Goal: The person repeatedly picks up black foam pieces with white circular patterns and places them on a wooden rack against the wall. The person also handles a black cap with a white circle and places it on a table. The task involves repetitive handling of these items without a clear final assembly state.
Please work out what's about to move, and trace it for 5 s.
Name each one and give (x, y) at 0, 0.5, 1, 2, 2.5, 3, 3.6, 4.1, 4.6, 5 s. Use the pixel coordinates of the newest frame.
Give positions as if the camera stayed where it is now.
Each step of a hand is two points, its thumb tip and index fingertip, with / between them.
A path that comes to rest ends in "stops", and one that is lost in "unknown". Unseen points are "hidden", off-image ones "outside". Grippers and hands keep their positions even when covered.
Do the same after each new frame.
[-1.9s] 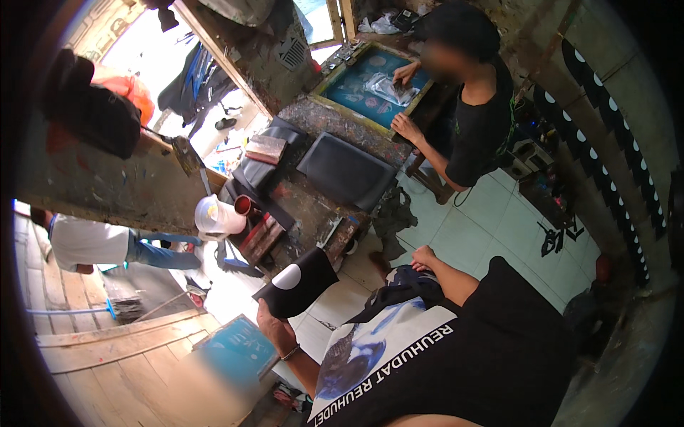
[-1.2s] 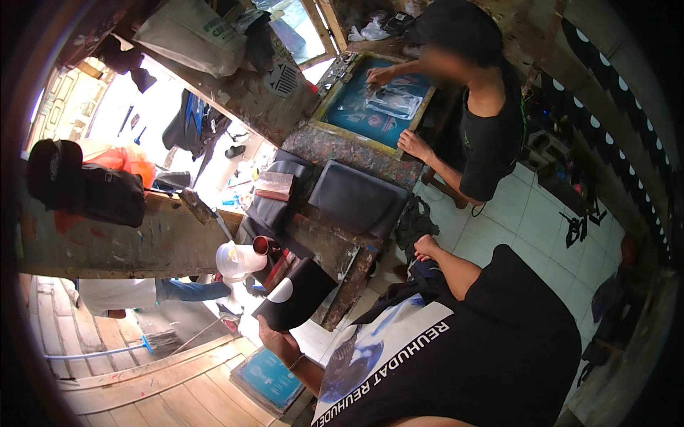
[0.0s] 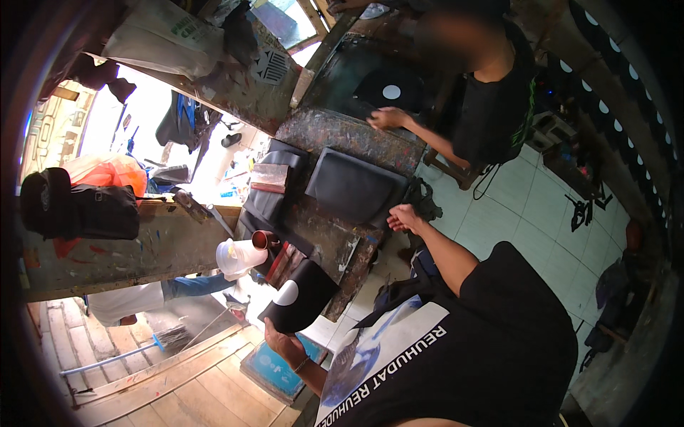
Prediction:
black piece with white circle: (292, 295) (296, 327) (304, 345) (420, 245) (588, 213) (645, 226) (664, 223) (668, 210) (670, 235) hidden
black piece with white circle: (391, 92) (391, 92) (348, 192) (532, 231) (616, 276) (623, 311) hidden hidden hidden hidden
left hand: (264, 320)/(270, 310) (269, 351)/(275, 343) (280, 369)/(286, 361) (402, 246)/(395, 234) (594, 197)/(599, 184) (649, 215)/(649, 209) (668, 212)/(668, 211) unknown
right hand: (392, 211)/(390, 215) (395, 198)/(388, 196) (363, 210)/(366, 213) (561, 237)/(560, 233) (613, 288)/(616, 284) (611, 328)/(610, 328) unknown

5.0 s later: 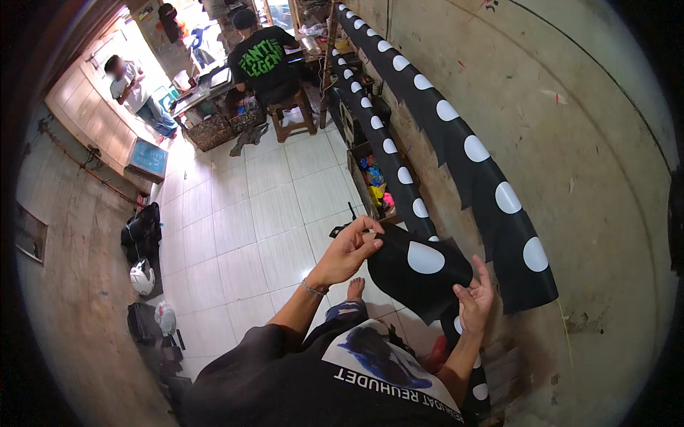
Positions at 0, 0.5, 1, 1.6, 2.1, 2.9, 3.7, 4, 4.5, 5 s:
black piece with white circle: (424, 260) (477, 296) (550, 313) (553, 308) stops
black piece with white circle: hidden hidden hidden hidden hidden (208, 87) (208, 87) (209, 85) (177, 87) (176, 88)
left hand: (379, 240)/(381, 232) (385, 236)/(388, 234) (411, 255)/(412, 257) (341, 223)/(344, 227) (227, 192)/(231, 195) (201, 218)/(205, 221) (156, 176)/(158, 180) (165, 159)/(167, 163) (170, 93)/(175, 92) (169, 89)/(171, 90)
right hand: (456, 284)/(471, 257) (499, 342)/(505, 334) (547, 350)/(563, 343) (519, 382)/(529, 383) (321, 226)/(321, 227) (239, 121)/(239, 123) (216, 105)/(215, 106) (210, 92)/(211, 92) (189, 86)/(189, 84) (202, 95)/(202, 97)

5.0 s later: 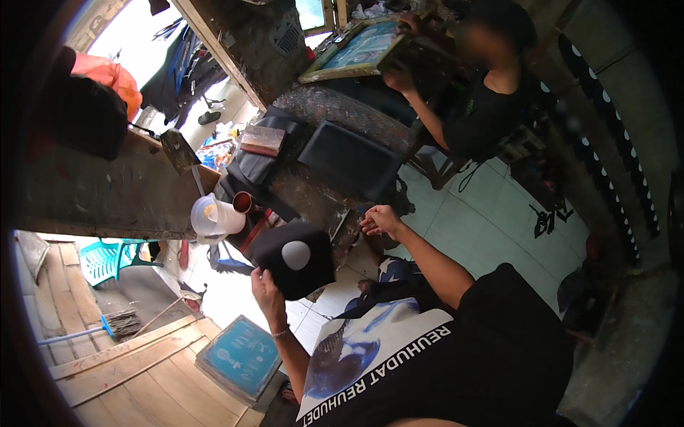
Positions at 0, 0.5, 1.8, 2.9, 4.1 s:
black piece with white circle: (295, 255) (257, 277) (419, 230) (612, 244) (650, 234)
black piece with white circle: hidden (351, 136) (493, 265) (592, 309) (654, 236)
left hand: (265, 272)/(268, 268) (231, 301)/(234, 296) (398, 211)/(403, 195) (612, 229)/(612, 227) (655, 230)/(654, 227)
right hand: (367, 214)/(365, 217) (379, 167)/(373, 168) (514, 266)/(516, 257) (586, 323)/(585, 324) (657, 247)/(659, 242)

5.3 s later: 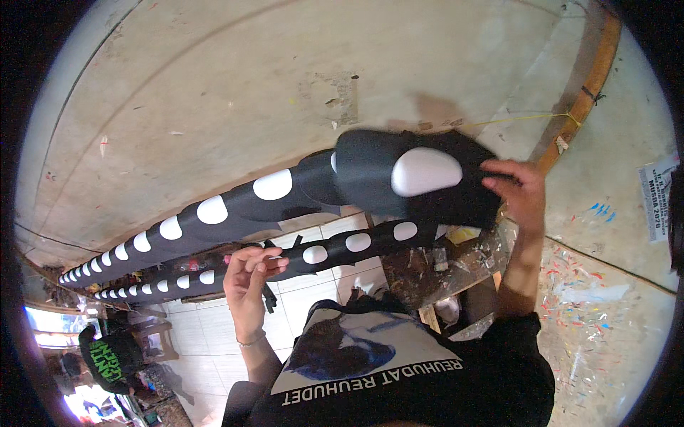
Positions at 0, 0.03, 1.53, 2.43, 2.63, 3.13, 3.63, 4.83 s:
black piece with white circle: (425, 173) (437, 163) hidden hidden hidden hidden hidden (429, 141)
black piece with white circle: hidden hidden hidden (121, 403) (121, 403) (121, 403) (125, 404) outside
left hand: (260, 262)/(262, 252) (263, 261)/(265, 251) (226, 404)/(229, 402) outside outside outside (157, 426)/outside (126, 398)/(127, 395)
right hand: (479, 183)/(479, 164) (488, 174)/(487, 153) (272, 333)/(274, 333) (159, 397)/(162, 397) (163, 405)/(165, 405) (135, 398)/(136, 399) (134, 396)/(134, 395) outside

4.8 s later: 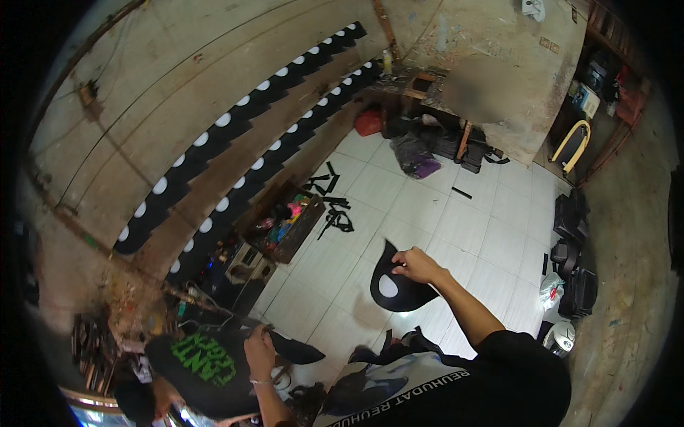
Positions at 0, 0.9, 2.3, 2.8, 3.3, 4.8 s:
black piece with white circle: (391, 286) (417, 111) (359, 22) (359, 22) (359, 22) hidden
black piece with white circle: (291, 347) (342, 88) (321, 36) (362, 8) (368, 23) hidden
left hand: (265, 336)/(264, 328) (321, 89)/(320, 87) (324, 12)/(320, 10) (355, 0)/outside (353, 21)/(351, 19) (466, 230)/(465, 231)
right hand: (397, 272)/(396, 262) (437, 114)/(444, 115) (372, 19)/(369, 17) (374, 5)/(371, 7) (378, 18)/(377, 18) (331, 258)/(333, 256)

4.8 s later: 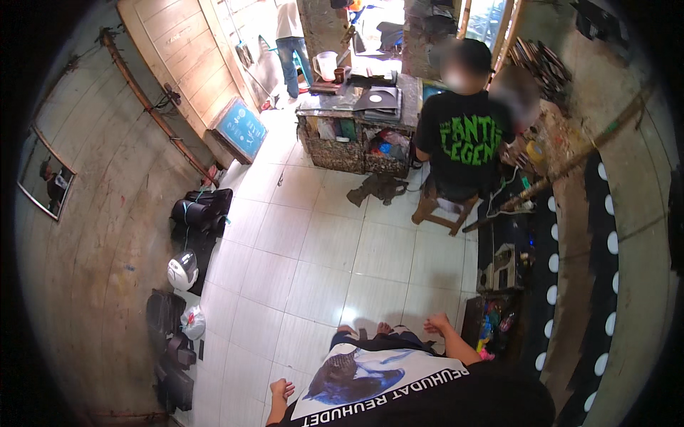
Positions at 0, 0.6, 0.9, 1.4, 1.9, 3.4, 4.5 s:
black piece with white circle: (375, 98) (375, 98) (375, 98) (359, 94) (313, 97) (356, 112) (539, 175)
black piece with white circle: hidden hidden hidden (426, 90) (426, 90) (387, 158) hidden
left hand: (286, 382)/(288, 382) (263, 228)/(265, 231) (246, 207)/(248, 211) (287, 165)/(291, 173) (301, 98)/(306, 102) (356, 111)/(364, 108) (533, 161)/(533, 160)
right hand: (427, 318)/(424, 321) (367, 191)/(366, 195) (362, 137)/(360, 139) (350, 103)/(349, 105) (315, 118)/(321, 125) (392, 156)/(401, 157) unknown

